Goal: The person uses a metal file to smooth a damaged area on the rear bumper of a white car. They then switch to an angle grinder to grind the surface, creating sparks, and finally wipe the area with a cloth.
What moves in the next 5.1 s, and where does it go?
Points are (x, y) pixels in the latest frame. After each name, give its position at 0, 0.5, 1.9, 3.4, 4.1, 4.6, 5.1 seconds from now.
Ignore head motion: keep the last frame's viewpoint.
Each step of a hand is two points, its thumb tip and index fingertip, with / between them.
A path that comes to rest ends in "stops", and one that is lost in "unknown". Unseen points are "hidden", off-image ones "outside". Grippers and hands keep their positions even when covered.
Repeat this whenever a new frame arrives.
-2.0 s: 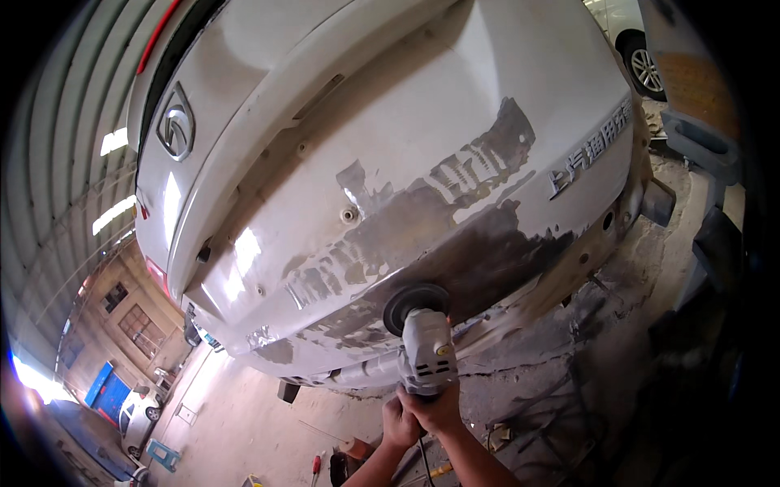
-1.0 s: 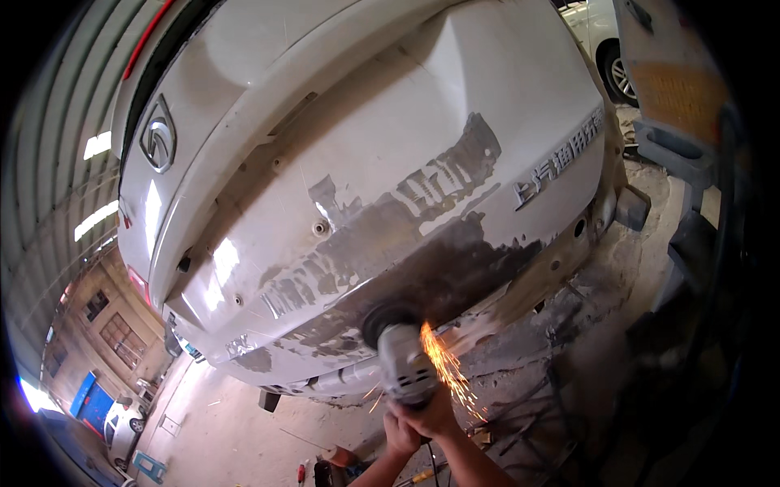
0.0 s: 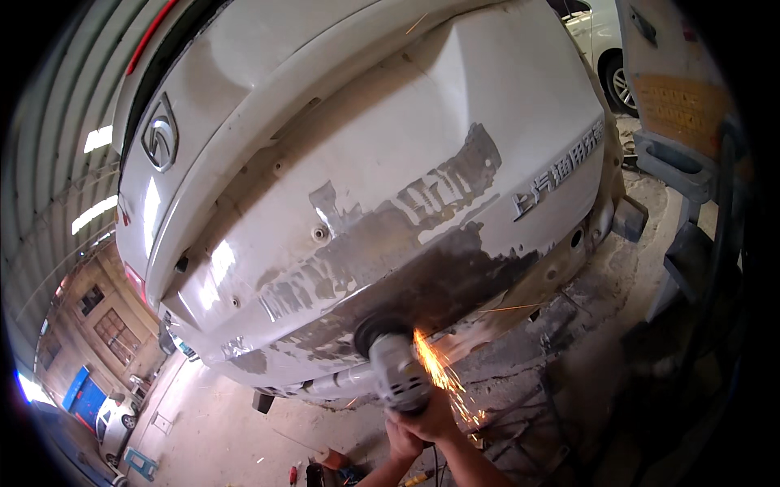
angle grinder: (397, 369) (441, 320) (450, 328) (415, 363) (391, 377) (379, 364) (351, 365)
left hand: (414, 410)/(417, 400) (418, 391)/(420, 383) (424, 392)/(426, 389) (410, 423)/(420, 421) (345, 451)/(358, 461) (321, 431)/(322, 445) (294, 416)/(302, 423)
right hand: (394, 405)/(401, 388) (403, 377)/(409, 365) (411, 381)/(419, 367) (385, 404)/(399, 395) (323, 407)/(345, 412) (305, 381)/(321, 392) (292, 380)/(308, 390)

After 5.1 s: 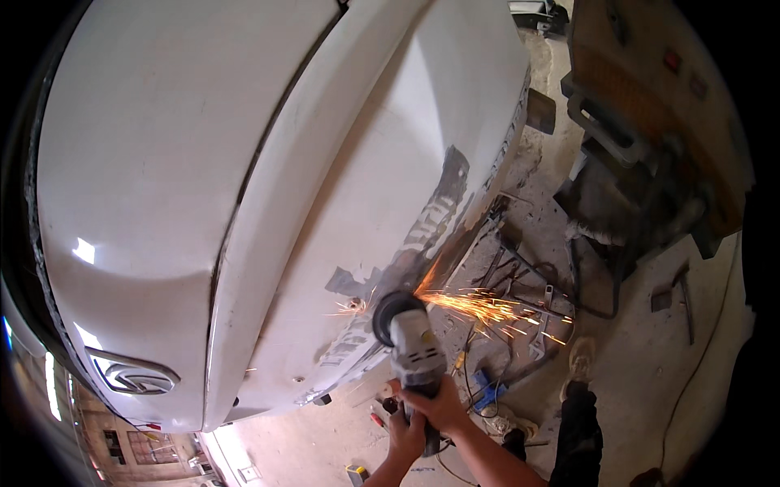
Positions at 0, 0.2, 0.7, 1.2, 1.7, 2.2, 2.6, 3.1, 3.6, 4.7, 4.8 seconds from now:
angle grinder: (416, 348) (431, 323) (419, 343) (425, 335) (437, 319) (426, 336) (407, 358) (387, 384) (418, 347) (444, 309) (445, 309)
left hand: (421, 405)/(417, 401) (427, 390)/(421, 391) (423, 401)/(424, 401) (433, 393)/(431, 392) (442, 388)/(436, 389) (432, 400)/(429, 404) (418, 413)/(420, 413) (399, 434)/(411, 428) (418, 410)/(415, 412) (438, 380)/(435, 380) (445, 377)/(442, 377)
right hand: (403, 391)/(410, 385) (411, 375)/(412, 366) (408, 385)/(413, 379) (416, 380)/(423, 371) (423, 369)/(428, 363) (414, 385)/(416, 376) (399, 403)/(403, 392) (384, 424)/(392, 411) (399, 398)/(404, 387) (427, 358)/(432, 350) (431, 359)/(437, 349)

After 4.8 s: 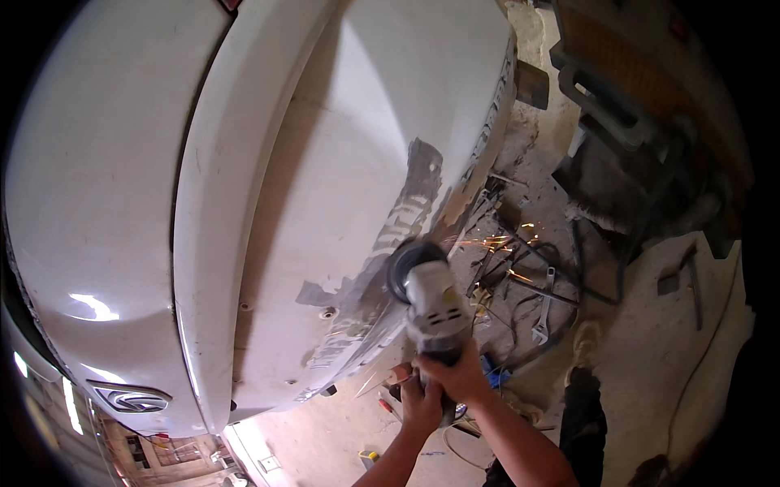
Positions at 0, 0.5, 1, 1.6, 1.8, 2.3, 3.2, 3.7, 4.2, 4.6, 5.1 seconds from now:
angle grinder: (435, 307) (407, 342) (399, 351) (427, 381) (463, 368) (496, 317) (508, 298) (507, 298) (572, 323) (664, 342) (662, 318)
left hand: (436, 376)/(435, 375) (420, 401)/(425, 389) (412, 404)/(418, 394) (448, 440)/(435, 423) (500, 454)/(471, 428) (509, 391)/(493, 365) (526, 363)/(520, 337) (533, 363)/(534, 340) (532, 377)/(534, 359) (522, 370)/(522, 355) (497, 359)/(492, 350)
right hand: (417, 363)/(425, 350) (404, 395)/(410, 376) (394, 394)/(400, 382) (418, 422)/(423, 412) (455, 403)/(462, 394) (490, 346)/(493, 341) (506, 329)/(505, 316) (508, 330)/(507, 317) (570, 353)/(581, 326) (643, 354)/(657, 345) (645, 340)/(663, 335)

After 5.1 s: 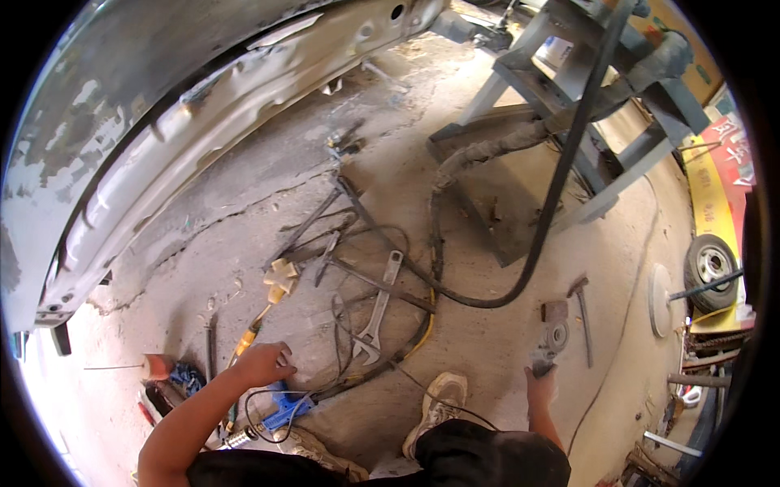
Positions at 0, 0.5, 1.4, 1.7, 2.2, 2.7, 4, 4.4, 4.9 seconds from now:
dark blue cloth: (186, 377) (186, 377) (186, 377) (186, 377) (186, 377) (186, 377) (128, 414) (153, 399) (154, 364)
left hand: (294, 372)/(287, 357) (362, 320)/(334, 319) (225, 351)/(218, 337) (197, 400)/(190, 398) (200, 380)/(200, 378) (163, 396)/(163, 397) (107, 396)/(103, 388) (98, 381)/(100, 370) (102, 376)/(108, 324)
right hand: (527, 371)/(552, 366) (531, 376)/(557, 372) (533, 351)/(557, 340) (488, 341)/(509, 319) (454, 345)/(465, 319) (461, 351)/(466, 326) (212, 349)/(198, 298) (192, 400)/(190, 383) (143, 376)/(134, 346)

